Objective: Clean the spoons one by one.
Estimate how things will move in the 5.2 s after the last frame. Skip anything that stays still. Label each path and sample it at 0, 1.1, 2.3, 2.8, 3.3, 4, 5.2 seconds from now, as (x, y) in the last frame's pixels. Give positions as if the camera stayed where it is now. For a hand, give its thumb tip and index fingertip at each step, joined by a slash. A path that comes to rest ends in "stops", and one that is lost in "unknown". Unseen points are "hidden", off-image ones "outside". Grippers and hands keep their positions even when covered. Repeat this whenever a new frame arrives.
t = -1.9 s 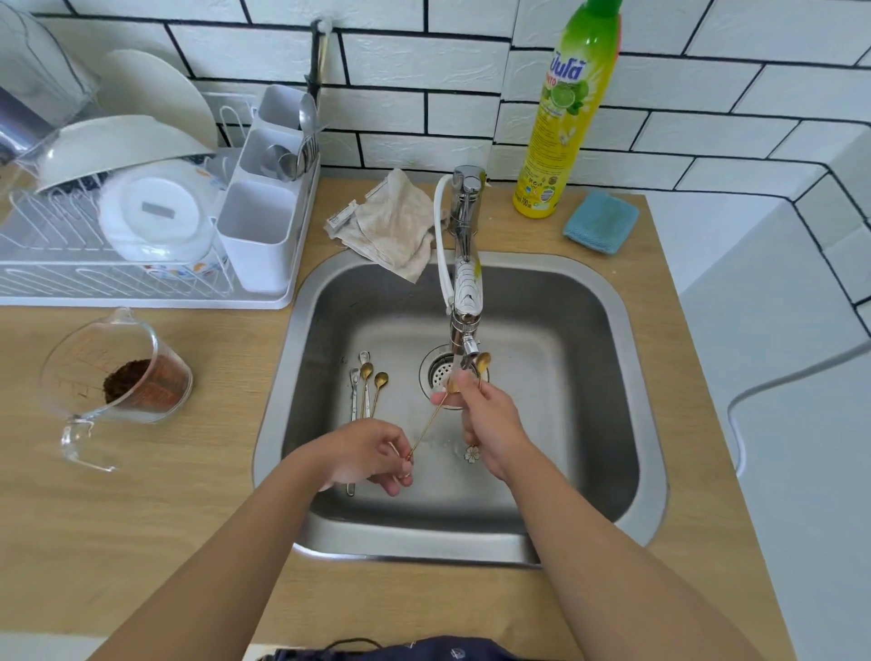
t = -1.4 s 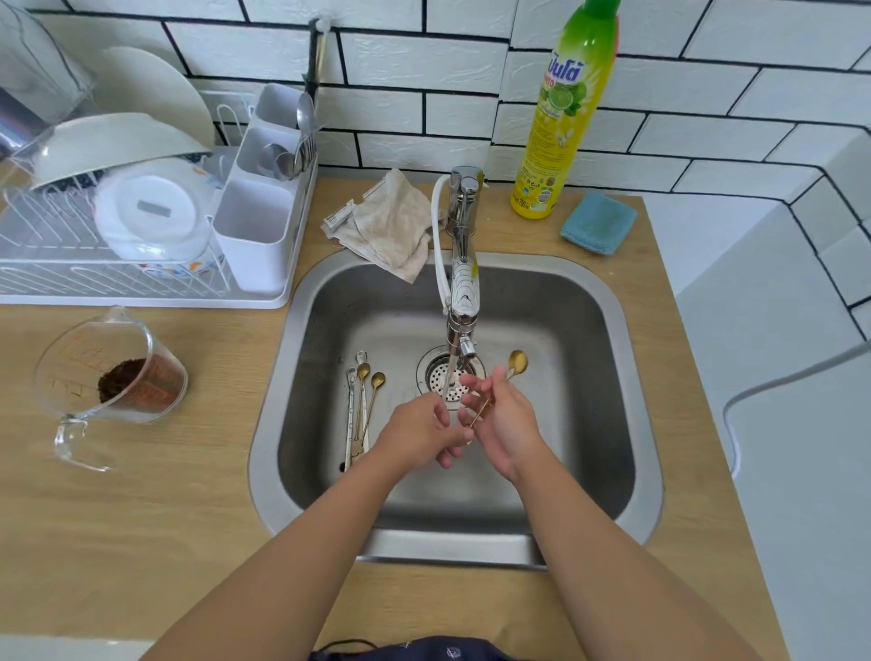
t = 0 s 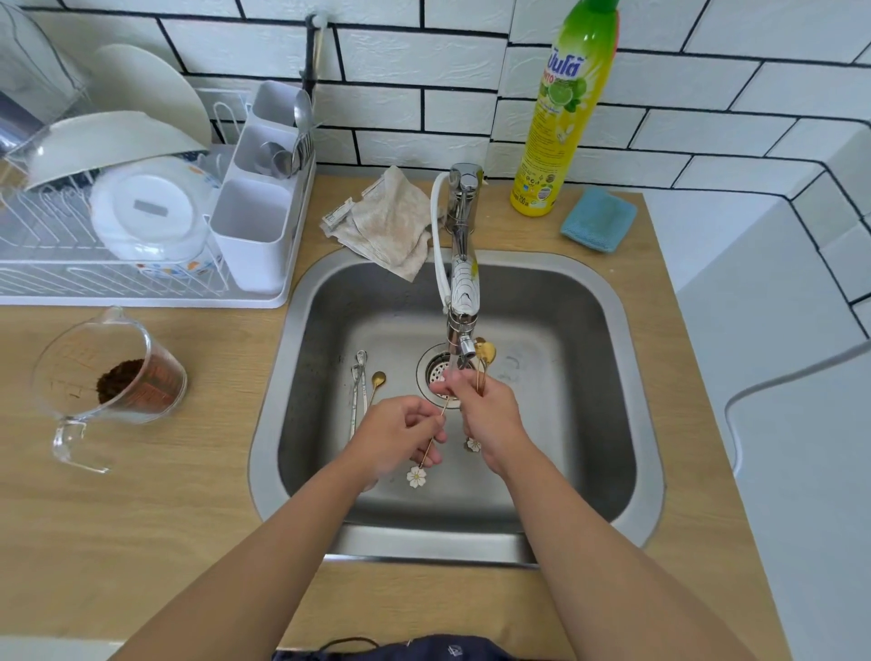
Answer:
bunch of gold flower-handled spoons: (479, 395) (479, 394) (480, 400) (514, 385) (557, 371) (525, 387) (480, 398)
small gold spoon: (435, 431) (425, 416) (417, 427) (442, 401) (491, 373) (466, 389) (423, 410)
left hand: (440, 420)/(440, 423) (426, 415)/(431, 424) (436, 391)/(427, 419) (435, 402)/(443, 408) (460, 384)/(462, 393) (458, 382)/(454, 413) (417, 405)/(389, 448)
right hand: (449, 372)/(442, 379) (441, 374)/(438, 392) (450, 383)/(436, 376) (482, 359)/(481, 369) (530, 341)/(529, 344) (494, 355)/(493, 374) (444, 386)/(445, 375)

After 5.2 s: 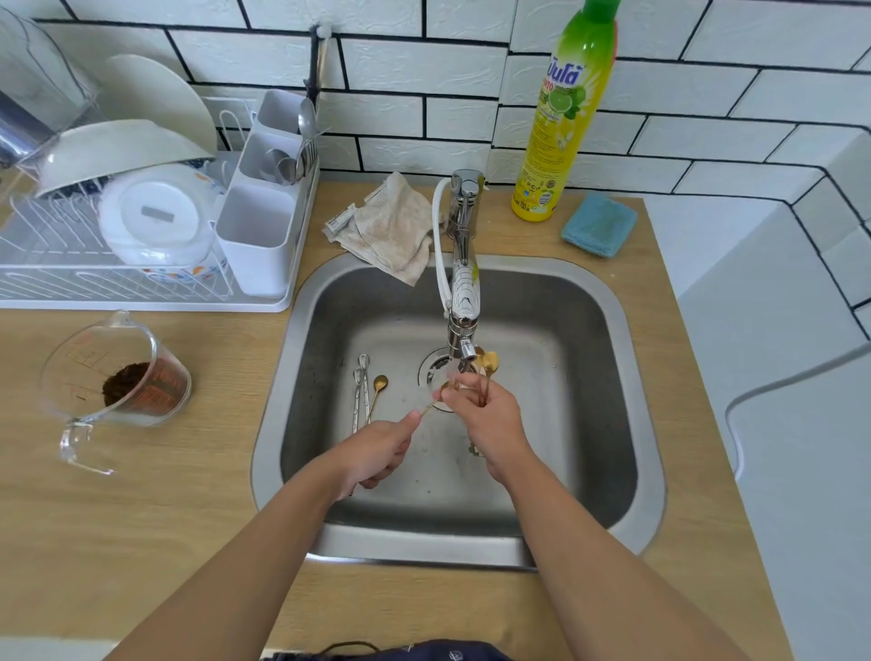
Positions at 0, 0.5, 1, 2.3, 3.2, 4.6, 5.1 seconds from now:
bunch of gold flower-handled spoons: (482, 402) (486, 403) (510, 400) (471, 403) (527, 395) (511, 403) (507, 404)
small gold spoon: (425, 413) (426, 412) (440, 409) (414, 423) (474, 383) hidden hidden
left hand: (418, 409)/(390, 452) (422, 409)/(389, 445) (432, 411)/(432, 427) (410, 434)/(409, 455) (437, 401)/(440, 397) (363, 417)/(368, 398) (386, 400)/(390, 394)
right hand: (446, 389)/(447, 379) (454, 386)/(444, 377) (483, 366)/(480, 384) (438, 376)/(435, 385) (516, 355)/(503, 374) (505, 365)/(491, 382) (496, 365)/(481, 378)

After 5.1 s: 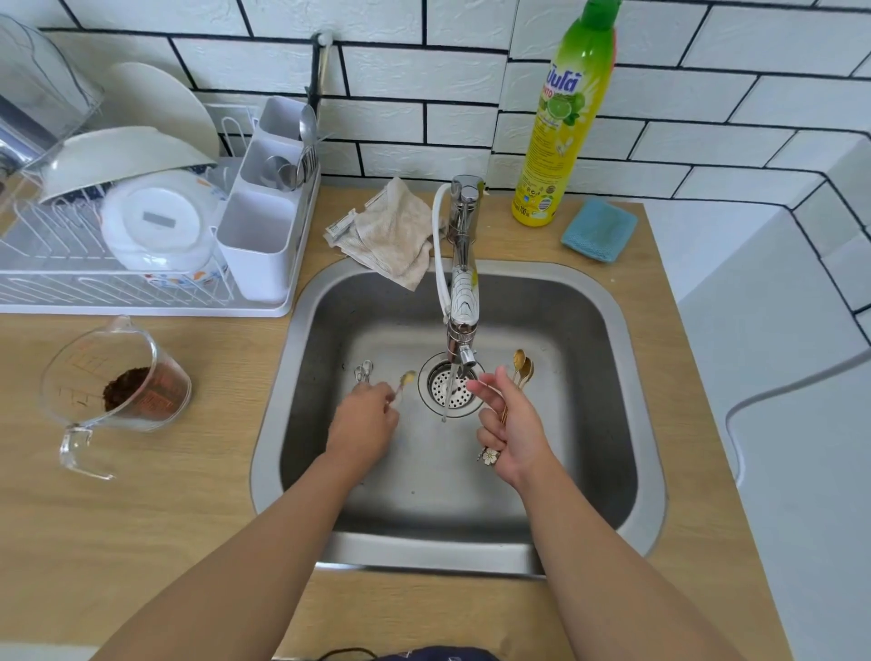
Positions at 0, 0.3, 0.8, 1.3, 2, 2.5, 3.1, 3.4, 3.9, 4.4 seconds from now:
bunch of gold flower-handled spoons: (506, 409) (482, 415) (478, 415) (478, 416) (479, 412) (481, 408) (479, 412) (474, 413) (478, 410) (535, 389)
small gold spoon: (385, 406) (423, 422) (429, 423) (430, 418) (426, 421) (431, 418) (425, 421) (423, 419) (424, 423) (473, 395)
left hand: (386, 405)/(389, 399) (425, 420)/(439, 420) (428, 420)/(441, 424) (428, 415)/(442, 431) (435, 414)/(442, 431) (434, 407)/(435, 419) (433, 418)/(434, 430) (424, 411)/(429, 428) (426, 416)/(431, 436) (473, 395)/(481, 401)
right hand: (496, 371)/(480, 383) (441, 396)/(449, 386) (452, 391)/(442, 385) (456, 383)/(440, 396) (449, 385)/(445, 389) (453, 381)/(444, 390) (443, 384)/(438, 404) (440, 396)/(436, 383) (445, 391)/(443, 401) (509, 362)/(501, 373)

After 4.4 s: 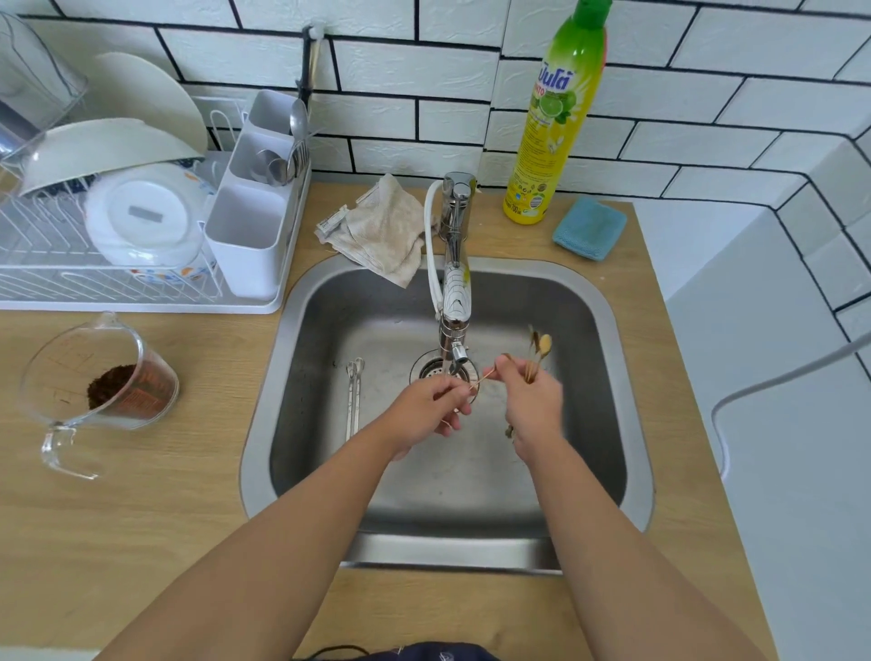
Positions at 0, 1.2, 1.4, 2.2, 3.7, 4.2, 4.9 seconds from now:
bunch of gold flower-handled spoons: (525, 386) (527, 390) (546, 383) (470, 418) (544, 380) (499, 396) (510, 395)
small gold spoon: (464, 391) (470, 383) (486, 382) (420, 410) (482, 378) (472, 401) hidden
left hand: (464, 392)/(472, 398) (467, 374)/(463, 405) (477, 384)/(471, 408) (420, 401)/(415, 431) (453, 384)/(464, 392) (450, 418)/(458, 428) (420, 406)/(404, 410)
right hand: (500, 359)/(492, 370) (506, 362)/(497, 369) (521, 356)/(513, 366) (438, 401)/(431, 391) (520, 351)/(511, 358) (474, 369)/(472, 375) (499, 361)/(493, 375)

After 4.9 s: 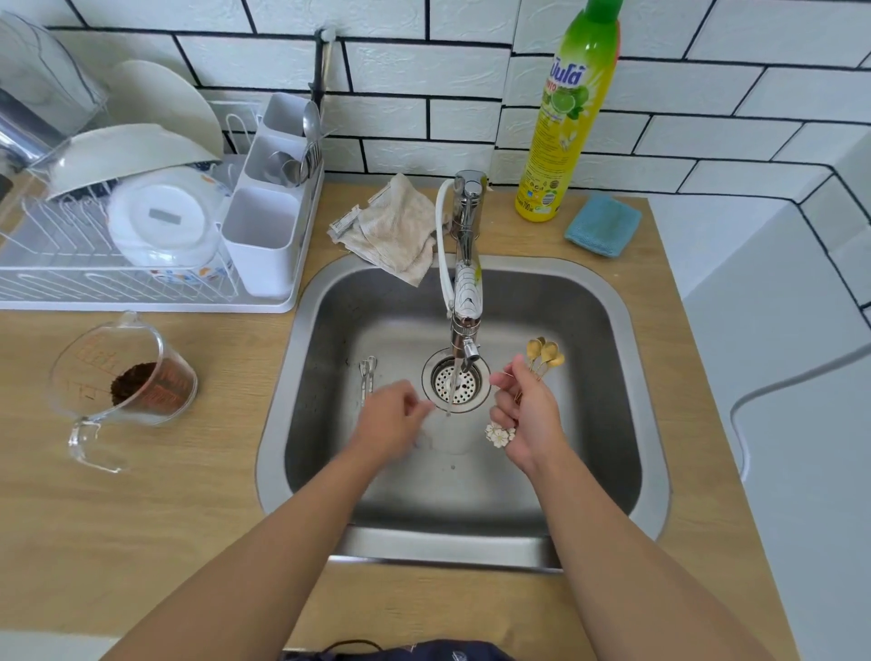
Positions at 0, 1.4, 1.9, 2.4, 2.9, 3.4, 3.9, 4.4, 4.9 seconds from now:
bunch of gold flower-handled spoons: (523, 393) (487, 402) (489, 406) (483, 408) (483, 406) (488, 408) (532, 385) (545, 387) (548, 385)
long silver spoon: (370, 383) (433, 451) (409, 435) (409, 438) (411, 434) (414, 440) (454, 401) (468, 397) (477, 388)
left hand: (432, 403)/(417, 407) (434, 441)/(426, 457) (426, 405)/(425, 442) (429, 406)/(419, 438) (430, 402)/(419, 439) (437, 406)/(429, 433) (451, 398)/(452, 422) (458, 393)/(452, 422) (464, 391)/(449, 416)
right hand: (512, 359)/(505, 373) (445, 387)/(454, 379) (453, 388)/(461, 383) (449, 385)/(448, 386) (452, 387)/(448, 380) (447, 388)/(456, 391) (503, 354)/(500, 368) (519, 355)/(516, 368) (522, 355)/(523, 359)

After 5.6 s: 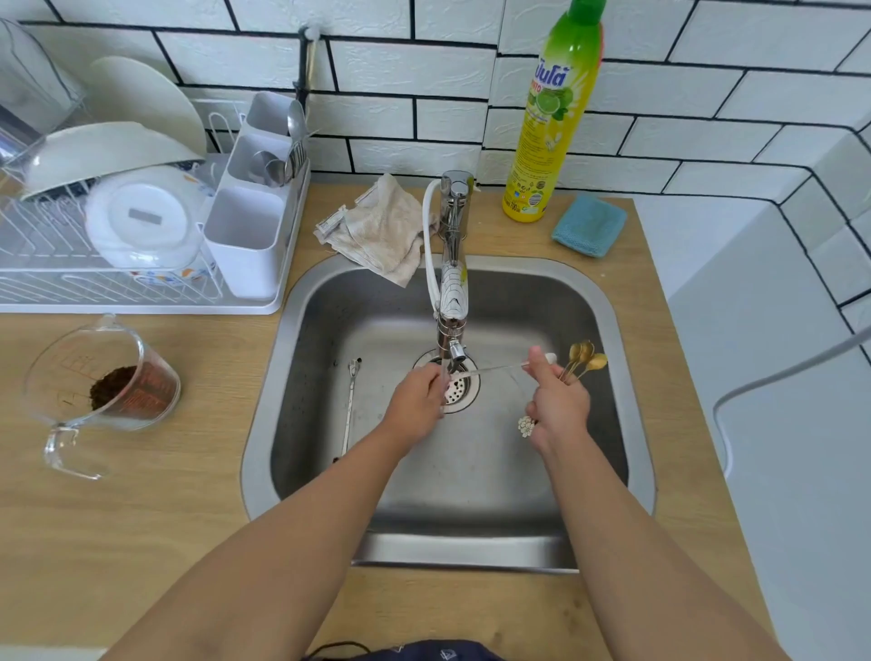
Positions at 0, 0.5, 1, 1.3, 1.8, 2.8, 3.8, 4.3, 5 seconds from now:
bunch of gold flower-handled spoons: (555, 390) (490, 409) (464, 411) (472, 410) (469, 416) (472, 413) (472, 414) (510, 389) (501, 395)
long silver spoon: (489, 369) (428, 415) (398, 441) (403, 458) (397, 441) (401, 448) (402, 438) (440, 397) (442, 395)
left hand: (442, 377)/(445, 391) (443, 404)/(444, 397) (421, 419)/(422, 439) (430, 418)/(432, 437) (416, 418)/(411, 434) (426, 412)/(422, 437) (428, 419)/(432, 429) (433, 398)/(439, 418) (469, 367)/(467, 399)
right hand: (533, 349)/(544, 371) (453, 381)/(471, 393) (436, 391)/(427, 399) (436, 390)/(431, 397) (441, 384)/(429, 401) (439, 390)/(434, 402) (446, 378)/(434, 392) (487, 360)/(480, 363) (479, 365)/(472, 369)

